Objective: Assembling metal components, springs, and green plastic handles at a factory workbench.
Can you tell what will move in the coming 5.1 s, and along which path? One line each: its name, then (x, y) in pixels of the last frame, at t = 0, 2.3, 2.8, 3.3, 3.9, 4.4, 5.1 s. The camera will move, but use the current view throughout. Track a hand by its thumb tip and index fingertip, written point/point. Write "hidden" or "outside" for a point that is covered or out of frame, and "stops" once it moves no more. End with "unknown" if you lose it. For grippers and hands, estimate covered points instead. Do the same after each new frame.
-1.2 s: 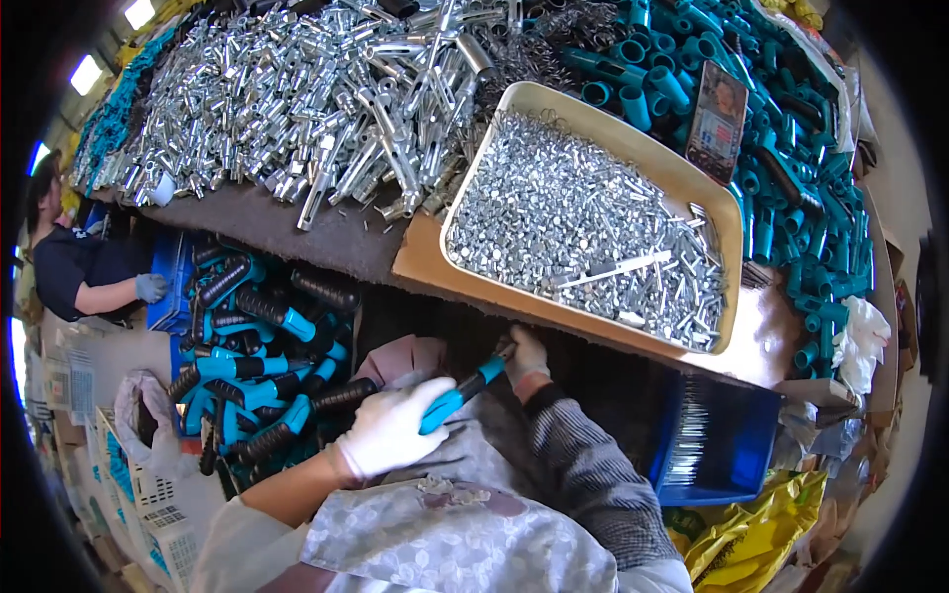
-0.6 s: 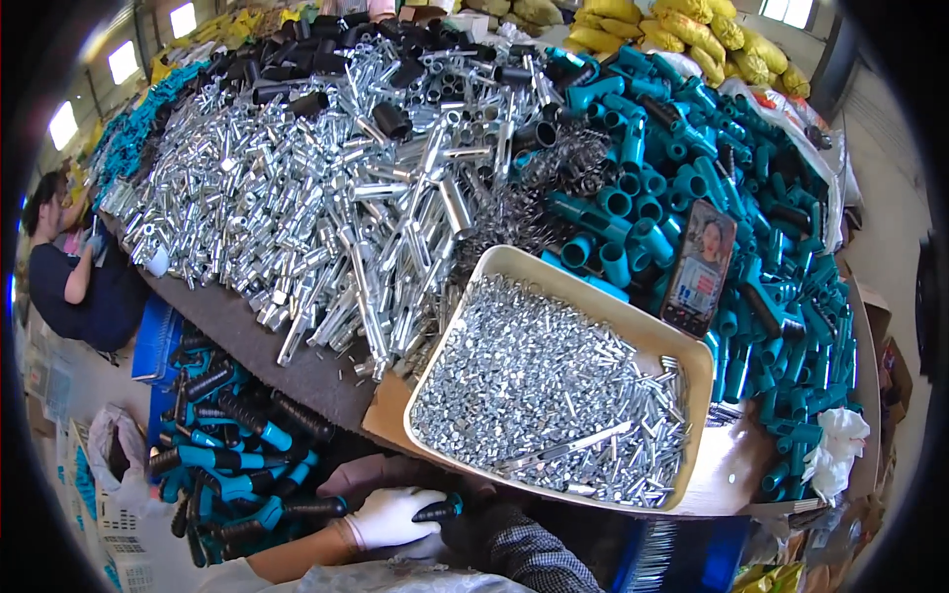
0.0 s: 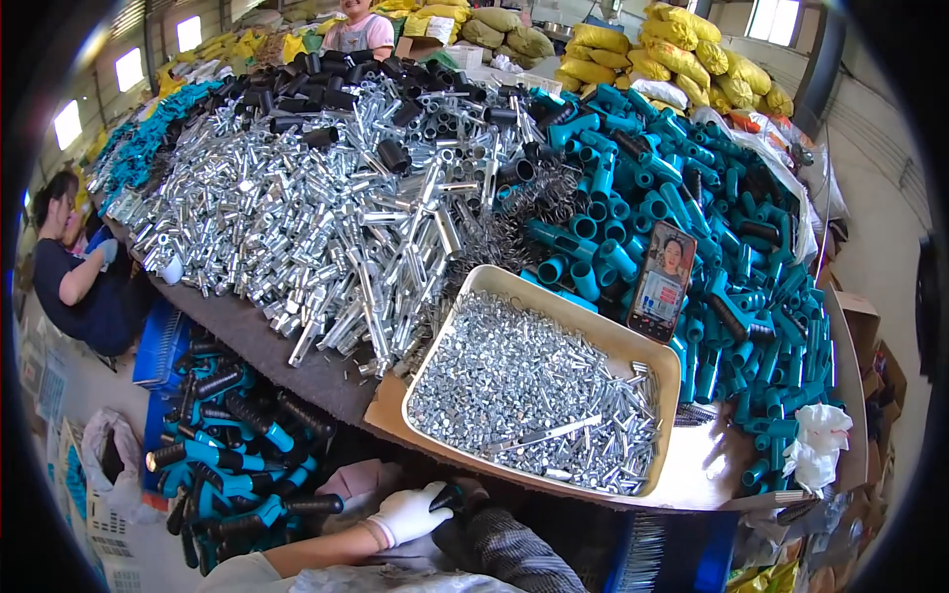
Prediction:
teal and black pistol-grip handle: (446, 497) hidden (458, 502) (452, 513) (444, 526) hidden hidden
left hand: (450, 513)/(443, 488) (465, 525)/(468, 520) (449, 504)/(451, 496) (454, 509)/(449, 491) (462, 510)/(462, 511) (450, 498)/(462, 483) (451, 510)/(449, 502)

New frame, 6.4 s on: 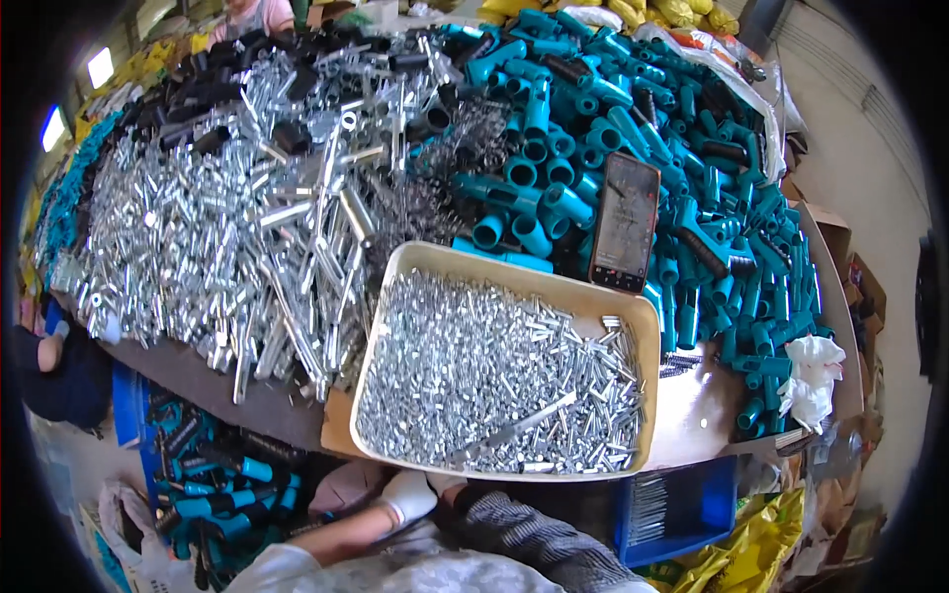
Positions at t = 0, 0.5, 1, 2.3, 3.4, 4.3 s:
teal and black pistol-grip handle: hidden hidden hidden (435, 554) outside outside
teal slotted plastic sleeve: hidden hidden hidden (370, 483) (278, 575) (369, 508)
slotted metal barrel assembly: hidden hidden hidden (343, 458) (184, 584) (314, 409)
left hand: (436, 488)/(432, 479) (435, 492)/(427, 484) (437, 489)/(430, 486) (353, 483)/(383, 475) outside (410, 564)/(410, 535)
right hand: (416, 456)/(417, 446) (412, 465)/(413, 455) (409, 463)/(412, 457) (417, 514)/(406, 543) (386, 581)/(379, 563) (419, 583)/(431, 554)

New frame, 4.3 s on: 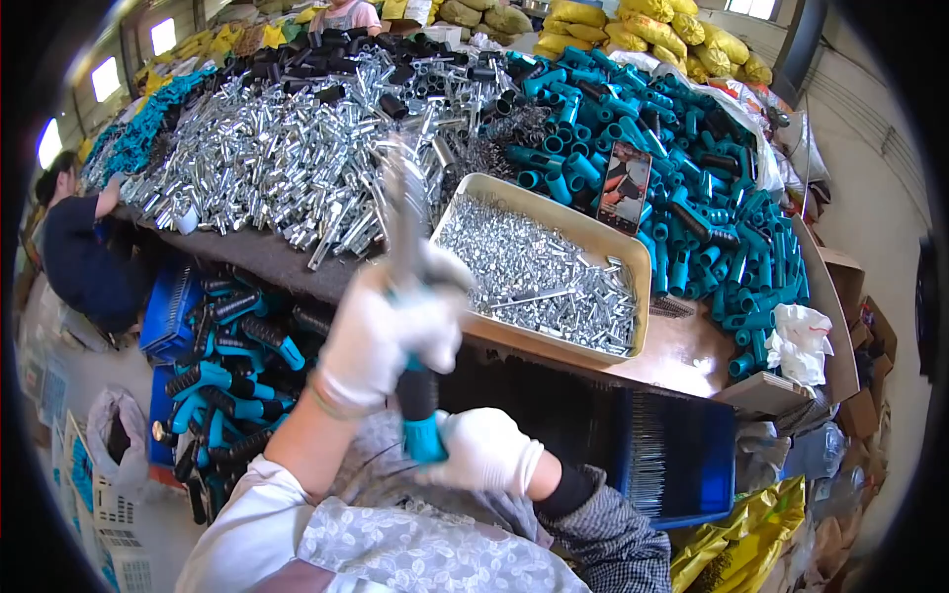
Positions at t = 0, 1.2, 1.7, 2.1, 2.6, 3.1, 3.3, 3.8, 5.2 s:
teal and black pistol-grip handle: (423, 430) (563, 231) (583, 230) (578, 251) (657, 269) stops
teal slotted plastic sleeve: (411, 319) (503, 192) (514, 195) (503, 231) (534, 242) (529, 249) (526, 259) (521, 258) hidden
slotted metal barrel assembly: (403, 215) (439, 144) (436, 161) (431, 184) (444, 216) (448, 250) (448, 260) (449, 258) (451, 268)
left hand: (449, 306)/(455, 283) (506, 179)/(501, 163) (502, 174)/(492, 171) (482, 215)/(475, 190) (446, 222)/(449, 207) (450, 275)/(458, 235) (455, 284)/(466, 240) (468, 284)/(474, 243) (420, 286)/(431, 252)
right hand: (421, 460)/(438, 437) (544, 260)/(567, 232) (567, 254)/(586, 222) (575, 260)/(591, 232) (572, 259)/(566, 242) (578, 239)/(569, 231) (571, 235)/(562, 246) (560, 226)/(552, 253) (531, 275)/(536, 269)

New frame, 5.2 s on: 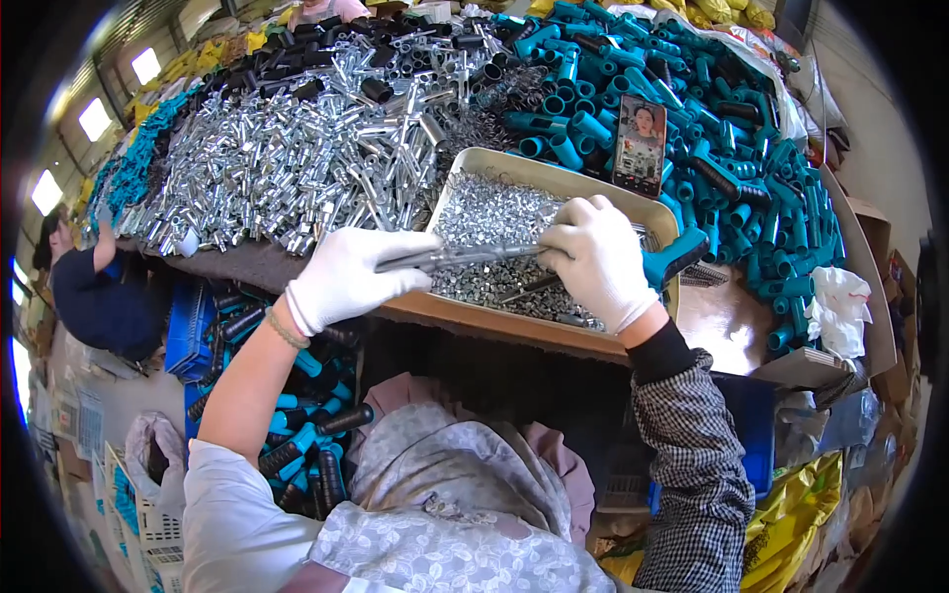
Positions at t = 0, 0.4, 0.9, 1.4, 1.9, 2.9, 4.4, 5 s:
slotted metal barrel assembly: (452, 258) (364, 290) (491, 442) (519, 448) (513, 433) (484, 419) (483, 445) (494, 448)
thin metal pin: hidden hidden hidden hidden (668, 439) (502, 450) (547, 437) (562, 439)
left hand: (420, 282)/(429, 243) (339, 322)/(346, 277) (459, 462)/(477, 425) (491, 469)/(507, 434) (488, 465)/(500, 423) (463, 454)/(465, 412) (458, 465)/(468, 431) (459, 469)/(472, 434)
right hand: (542, 256)/(547, 249) (636, 342)/(637, 326) (682, 449)/(682, 448) (673, 435)/(671, 431) (678, 430)/(681, 424) (503, 456)/(498, 449) (539, 445)/(536, 436) (556, 445)/(554, 436)

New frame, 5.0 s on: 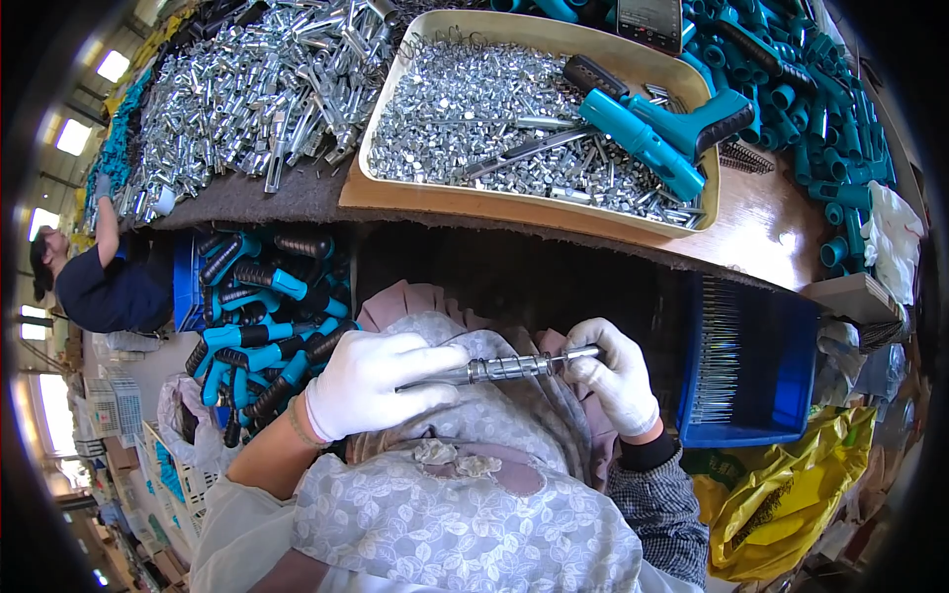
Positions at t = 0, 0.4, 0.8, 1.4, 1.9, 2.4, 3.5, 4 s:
slotted metal barrel assembly: (489, 369) (490, 369) (487, 367) (491, 367) (491, 365) (498, 364) (477, 343) (488, 341)
left hand: (448, 397)/(461, 353) (442, 399)/(456, 356) (446, 397)/(459, 354) (457, 397)/(466, 352) (457, 395)/(468, 352) (476, 391)/(491, 343) (454, 377)/(462, 333) (464, 374)/(471, 332)
right hand: (569, 363)/(567, 350) (576, 366)/(576, 353) (569, 366)/(568, 353) (596, 344)/(568, 321) (593, 336)/(555, 308) (574, 328)/(534, 309) (741, 164)/(728, 157) (812, 121)/(825, 121)

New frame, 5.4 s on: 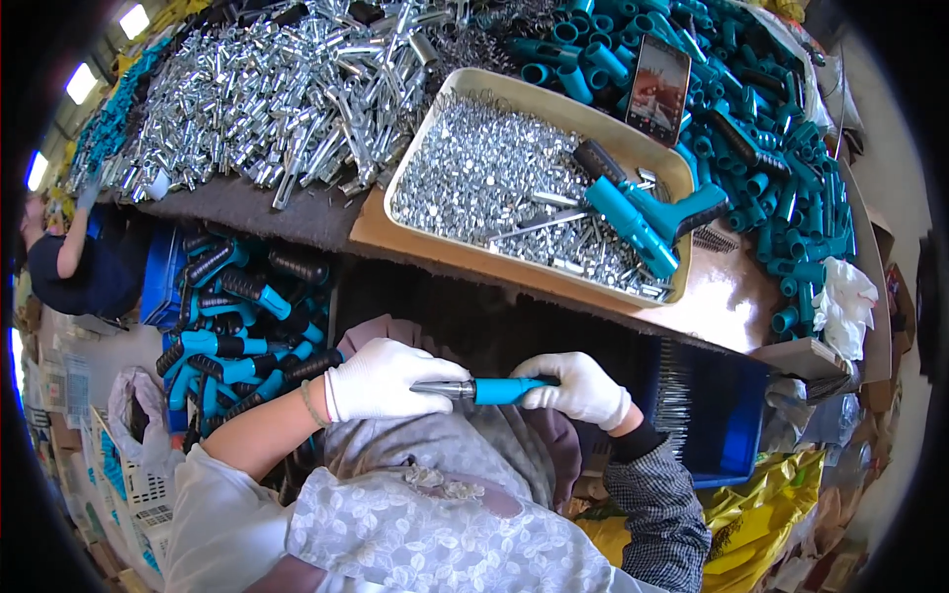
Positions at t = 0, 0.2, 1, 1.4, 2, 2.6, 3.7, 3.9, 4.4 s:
slotted metal barrel assembly: (452, 390) (446, 375) (459, 355) (467, 352) hidden hidden hidden hidden hidden
teal slotted plastic sleeve: (509, 391) (497, 375) (511, 362) (511, 362) (514, 361) (519, 363) (505, 360) stops
long flat metal tool: (537, 224) (537, 224) (542, 228) (539, 231) (535, 230) (542, 242) stops
left hand: (449, 410)/(466, 379) (442, 390)/(458, 363) (460, 369)/(472, 351) (470, 371)/(486, 340) (489, 374)/(505, 346) (492, 372)/(506, 351) stops
right hand: (520, 407)/(515, 380) (507, 387)/(502, 363) (604, 240)/(622, 255) (601, 237)/(613, 245) (609, 242)/(617, 246) (600, 229)/(611, 239) (534, 366)/(538, 366) stops

